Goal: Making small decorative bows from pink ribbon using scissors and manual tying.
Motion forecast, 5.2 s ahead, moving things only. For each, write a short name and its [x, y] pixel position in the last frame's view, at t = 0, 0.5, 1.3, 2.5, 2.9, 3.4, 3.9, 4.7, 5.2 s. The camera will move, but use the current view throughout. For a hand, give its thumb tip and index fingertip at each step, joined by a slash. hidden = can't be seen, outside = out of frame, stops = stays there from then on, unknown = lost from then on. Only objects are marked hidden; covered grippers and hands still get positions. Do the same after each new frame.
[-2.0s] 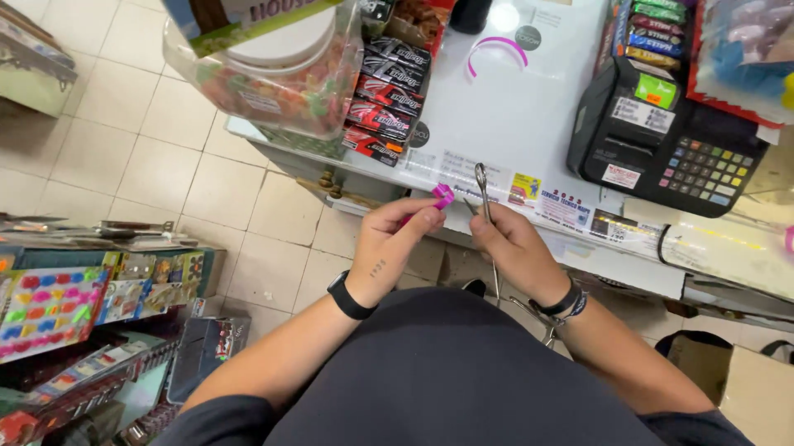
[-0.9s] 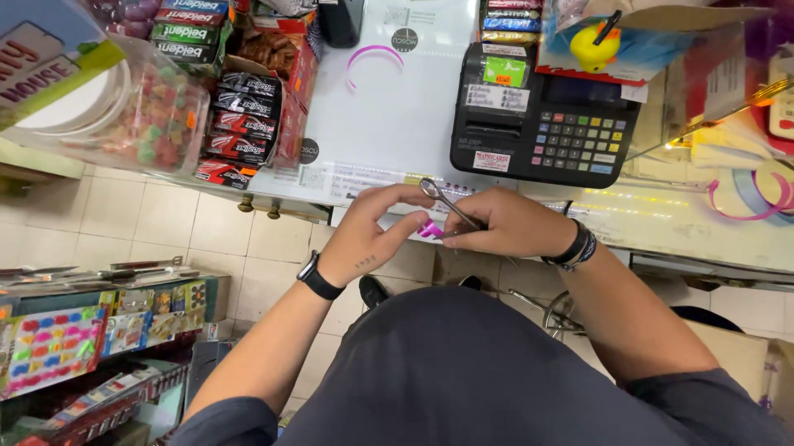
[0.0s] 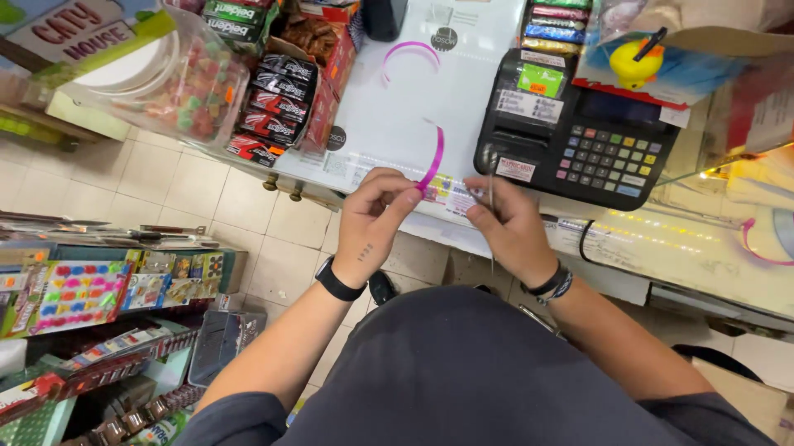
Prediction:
metal scissors: [491, 204] [419, 197] [351, 200] [323, 185] [398, 155] [427, 149] stops
pink ribbon strip: [429, 173] [424, 197] [282, 188] [310, 200] [292, 187] [328, 194] [384, 201] [480, 228] [519, 238]
left hand: [418, 191]/[419, 184] [401, 214]/[400, 208] [278, 193]/[281, 196] [297, 200]/[299, 199] [295, 194]/[297, 189] [317, 185]/[332, 187] [383, 198]/[394, 198] [471, 234]/[476, 244] [517, 236]/[522, 231]
right hand: [470, 208]/[469, 179] [423, 203]/[412, 226] [381, 192]/[367, 246] [320, 193]/[327, 230] [366, 167]/[392, 163] [420, 163]/[428, 143] [378, 207]/[369, 188] [494, 233]/[492, 227] [522, 242]/[524, 231]

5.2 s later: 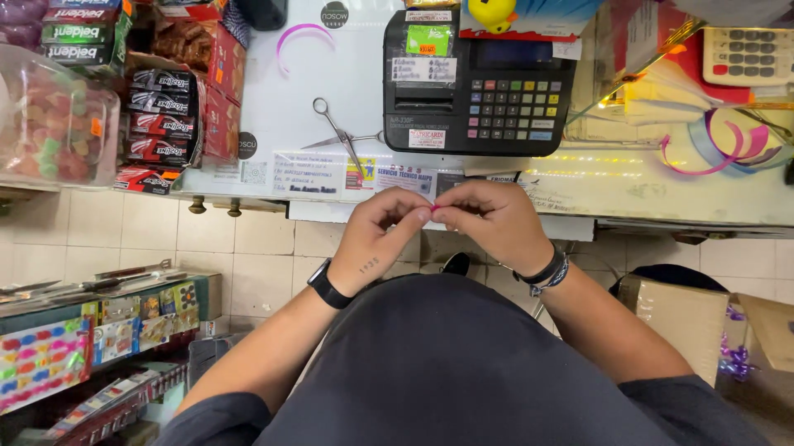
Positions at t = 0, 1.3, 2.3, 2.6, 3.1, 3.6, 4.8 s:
pink ribbon strip: [433, 211] [334, 196] [236, 234] [206, 238] [197, 230] [235, 208] [356, 195]
left hand: [429, 209]/[434, 203] [320, 189]/[330, 197] [233, 237]/[229, 236] [190, 232]/[174, 233] [183, 215]/[175, 204] [230, 208]/[220, 180] [362, 213]/[344, 152]
right hand: [438, 214]/[438, 202] [368, 214]/[352, 171] [253, 241]/[254, 236] [228, 243]/[237, 247] [212, 266]/[223, 264] [292, 189]/[290, 188] [363, 199]/[363, 162]

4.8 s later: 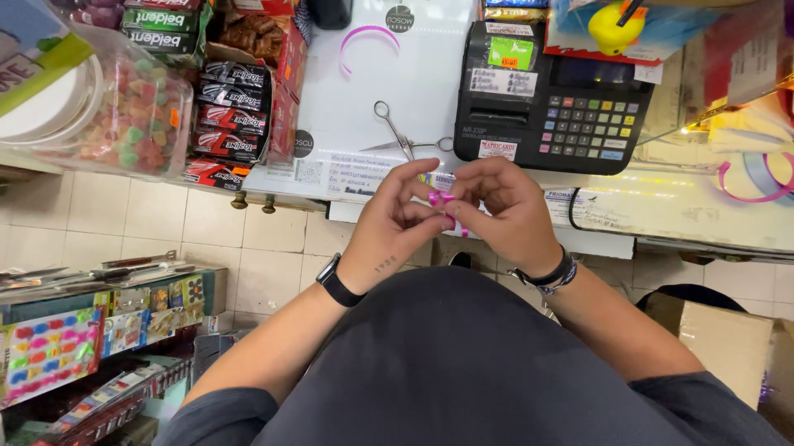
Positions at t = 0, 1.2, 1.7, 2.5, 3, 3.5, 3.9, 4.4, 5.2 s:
pink ribbon strip: [444, 204] [435, 234] [436, 231] [444, 229] [448, 233] [429, 212] [464, 190] [527, 213] [776, 404]
left hand: [449, 223]/[433, 161] [436, 228]/[427, 207] [431, 224]/[422, 206] [437, 217]/[439, 213] [444, 212]/[446, 216] [424, 174]/[435, 181] [443, 176]/[451, 180] [500, 208]/[505, 201] [615, 290]/[612, 297]
right hand: [450, 209]/[456, 172] [443, 217]/[441, 196] [436, 221]/[436, 205] [446, 216]/[444, 213] [453, 214]/[452, 222] [458, 268]/[449, 264] [460, 224]/[481, 174] [532, 215]/[530, 204] outside

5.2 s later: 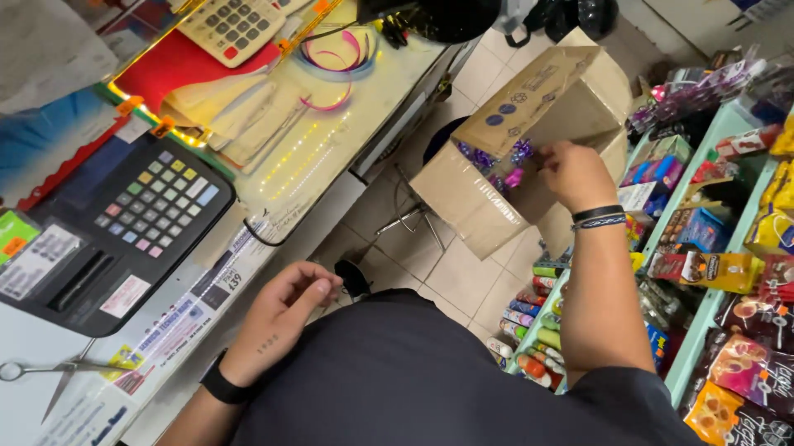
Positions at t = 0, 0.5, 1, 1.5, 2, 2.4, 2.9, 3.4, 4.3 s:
metal scissors: [71, 365] [71, 365] [71, 365] [71, 365] [71, 365] [71, 365] [99, 365] outside outside
left hand: [323, 282]/[333, 283] [321, 273]/[328, 270] [0, 343]/outside outside outside outside outside outside outside
right hand: [550, 172]/[542, 156] [474, 172]/[469, 160] [332, 301]/[327, 293] [262, 372]/[263, 366] outside outside [101, 376]/[99, 358] outside outside

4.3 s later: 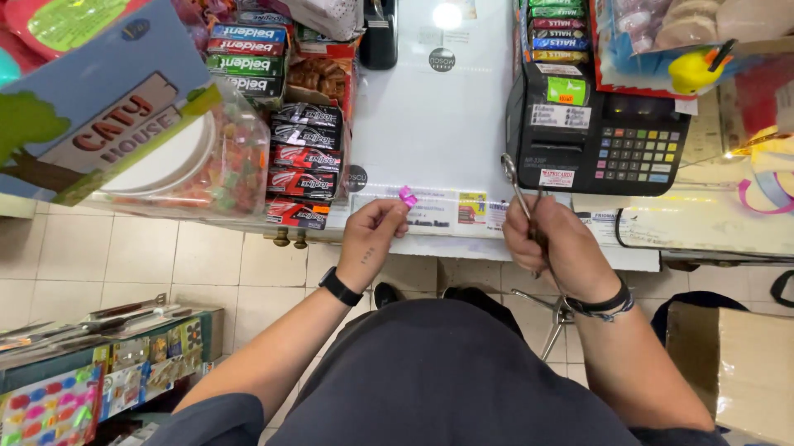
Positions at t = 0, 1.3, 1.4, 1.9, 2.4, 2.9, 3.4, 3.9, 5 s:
metal scissors: [528, 213] [659, 230] [629, 253] [622, 273] [645, 280] [636, 233] [558, 259] [549, 258] [577, 275]
pink ribbon strip: [407, 197] [551, 247] [576, 248] [602, 269] [640, 313] [599, 272] [589, 273] [572, 287] [576, 288]
left hand: [399, 209]/[409, 208] [540, 255]/[543, 249] [562, 256]/[568, 246] [575, 265]/[583, 258] [637, 304]/[640, 296] [594, 283]/[581, 270] [596, 292]/[586, 281] [581, 296]/[574, 286] [577, 297]/[573, 289]
right hand: [545, 193]/[517, 229] [635, 258]/[639, 257] [598, 275]/[603, 264] [600, 294]/[600, 290] [634, 300]/[636, 302] [613, 244]/[615, 242] [574, 269]/[569, 296] [563, 271]/[556, 292] [566, 285]/[570, 290]

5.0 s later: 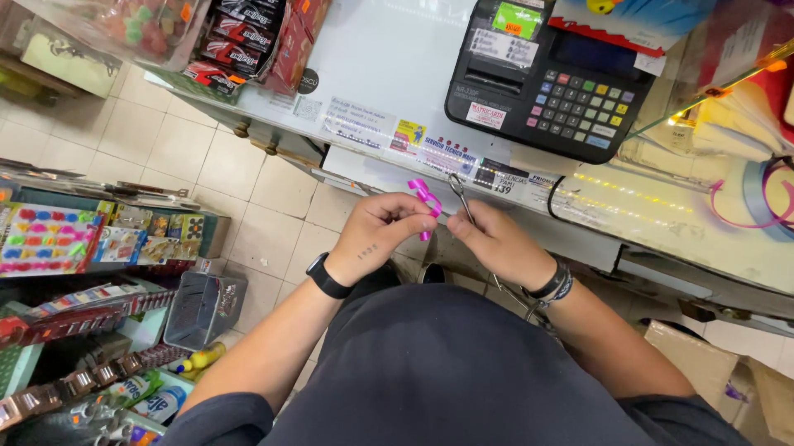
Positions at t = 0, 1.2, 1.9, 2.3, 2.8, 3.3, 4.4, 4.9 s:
metal scissors: [470, 217] [457, 211] [423, 186] [370, 158] [395, 88] [411, 95] [351, 71] [351, 71]
pink ribbon strip: [427, 203] [417, 203] [379, 188] [332, 156] [275, 132] [275, 116] [334, 136] [329, 135]
left hand: [438, 220]/[438, 213] [423, 215]/[422, 206] [380, 199]/[382, 193] [334, 168]/[338, 163] [271, 137]/[274, 129] [263, 120]/[283, 114] [343, 160]/[344, 153] [313, 126]/[328, 110]
right hand: [452, 221]/[462, 233] [441, 215]/[446, 232] [398, 188]/[421, 207] [344, 160]/[372, 187] [346, 99]/[378, 90] [391, 100]/[410, 84] [322, 110]/[322, 102] [336, 129]/[335, 113]

